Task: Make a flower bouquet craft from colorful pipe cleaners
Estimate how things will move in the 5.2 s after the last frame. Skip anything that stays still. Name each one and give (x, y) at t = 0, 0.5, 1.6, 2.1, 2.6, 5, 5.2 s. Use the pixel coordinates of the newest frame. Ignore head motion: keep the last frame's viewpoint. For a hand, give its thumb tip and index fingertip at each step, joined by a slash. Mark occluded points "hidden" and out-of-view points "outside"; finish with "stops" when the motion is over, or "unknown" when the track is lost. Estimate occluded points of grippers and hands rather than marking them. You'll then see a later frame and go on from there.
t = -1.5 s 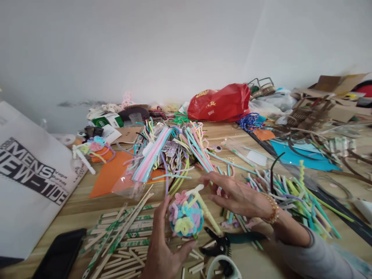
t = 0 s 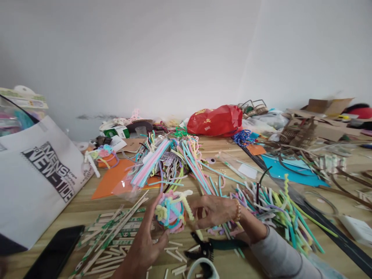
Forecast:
light blue pipe cleaner: hidden hidden hidden hidden hidden (213, 121) (209, 252)
left hand: (166, 227)/(160, 196) (160, 222)/(159, 194) (149, 213)/(147, 192) unknown
right hand: (196, 227)/(193, 223) (195, 231)/(204, 230) (209, 202)/(207, 205) (209, 182)/(208, 183) (208, 186)/(208, 188) (244, 166)/(241, 170) (220, 230)/(218, 237)

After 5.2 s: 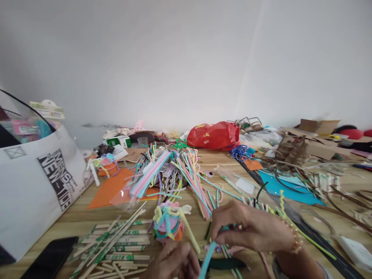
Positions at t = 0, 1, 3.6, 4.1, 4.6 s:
light blue pipe cleaner: (206, 263) (184, 244) hidden outside outside
left hand: (185, 239)/(197, 270) (192, 237)/(198, 247) unknown
right hand: (216, 238)/(214, 247) (205, 222)/(209, 230) unknown

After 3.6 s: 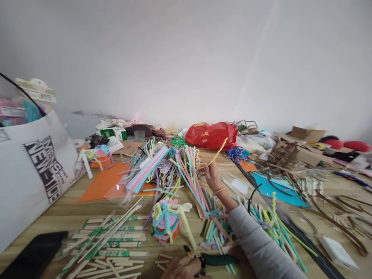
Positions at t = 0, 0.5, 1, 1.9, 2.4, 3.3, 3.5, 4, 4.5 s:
yellow pipe cleaner: hidden hidden (205, 169) (207, 226) (207, 241) (201, 249) outside outside outside

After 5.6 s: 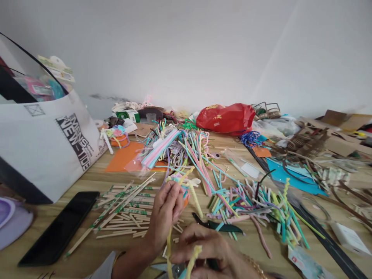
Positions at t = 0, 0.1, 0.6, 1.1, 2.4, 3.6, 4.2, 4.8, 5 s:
yellow pipe cleaner: (169, 244) (173, 245) (171, 209) (193, 240) (180, 231) (182, 239) (162, 236) (176, 249) (177, 250)
left hand: (180, 185)/(182, 198) (180, 186)/(182, 200) (163, 178)/(171, 199) (200, 209)/(195, 218) (191, 199)/(193, 201) (201, 204)/(197, 214) (200, 207)/(196, 215) (205, 215)/(201, 214) (202, 209)/(201, 214)
right hand: outside/(170, 271) outside (206, 215)/(200, 220) (206, 208)/(201, 209) (209, 212)/(204, 211) (201, 210)/(196, 198) (198, 209)/(191, 199) (198, 209)/(198, 208) (200, 210)/(197, 206)

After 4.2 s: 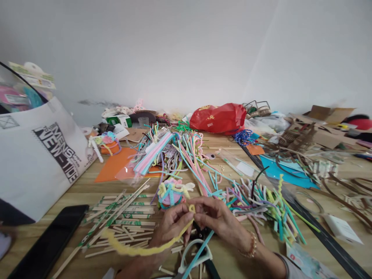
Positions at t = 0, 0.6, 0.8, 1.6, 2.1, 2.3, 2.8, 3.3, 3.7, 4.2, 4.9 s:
yellow pipe cleaner: (155, 250) (171, 263) (172, 264) (170, 262) (170, 263) (169, 263) (164, 255) (164, 262) (194, 218) (177, 254) (192, 257)
left hand: (195, 213)/(192, 222) (200, 221)/(197, 220) (198, 215)/(196, 221) (192, 211)/(188, 223) (192, 211)/(188, 224) (192, 211)/(188, 225) (195, 214)/(190, 226) (198, 215)/(192, 228) (190, 222)/(192, 228) (199, 218)/(194, 227) (201, 221)/(195, 233)
right hand: (192, 216)/(186, 206) (193, 216)/(193, 214) (195, 217)/(193, 213) (190, 219)/(191, 216) (192, 220)/(191, 219) (192, 220)/(190, 218) (196, 218)/(194, 219) (198, 214)/(202, 220) (197, 224)/(198, 223) (196, 222)/(197, 223) (195, 216)/(197, 219)

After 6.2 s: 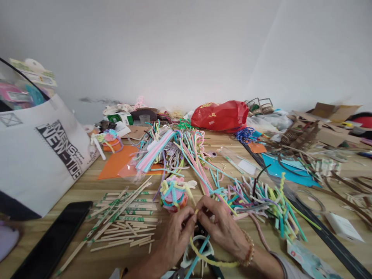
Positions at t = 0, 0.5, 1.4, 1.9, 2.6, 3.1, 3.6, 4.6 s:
yellow pipe cleaner: (201, 257) (202, 238) (201, 250) (206, 200) (203, 177) (204, 180) (188, 206) (187, 239)
left hand: (199, 216)/(195, 230) (203, 213)/(200, 220) (188, 208)/(191, 209) (179, 191)/(179, 187) (187, 200)/(188, 202) (184, 201)/(185, 205) (183, 215)/(195, 213) (190, 204)/(188, 215)
right hand: (198, 213)/(198, 219) (197, 208)/(195, 215) (197, 202)/(192, 195) (186, 216)/(189, 208) (197, 198)/(194, 200) (193, 204)/(192, 207) (192, 205)/(185, 209) (193, 203)/(189, 205)

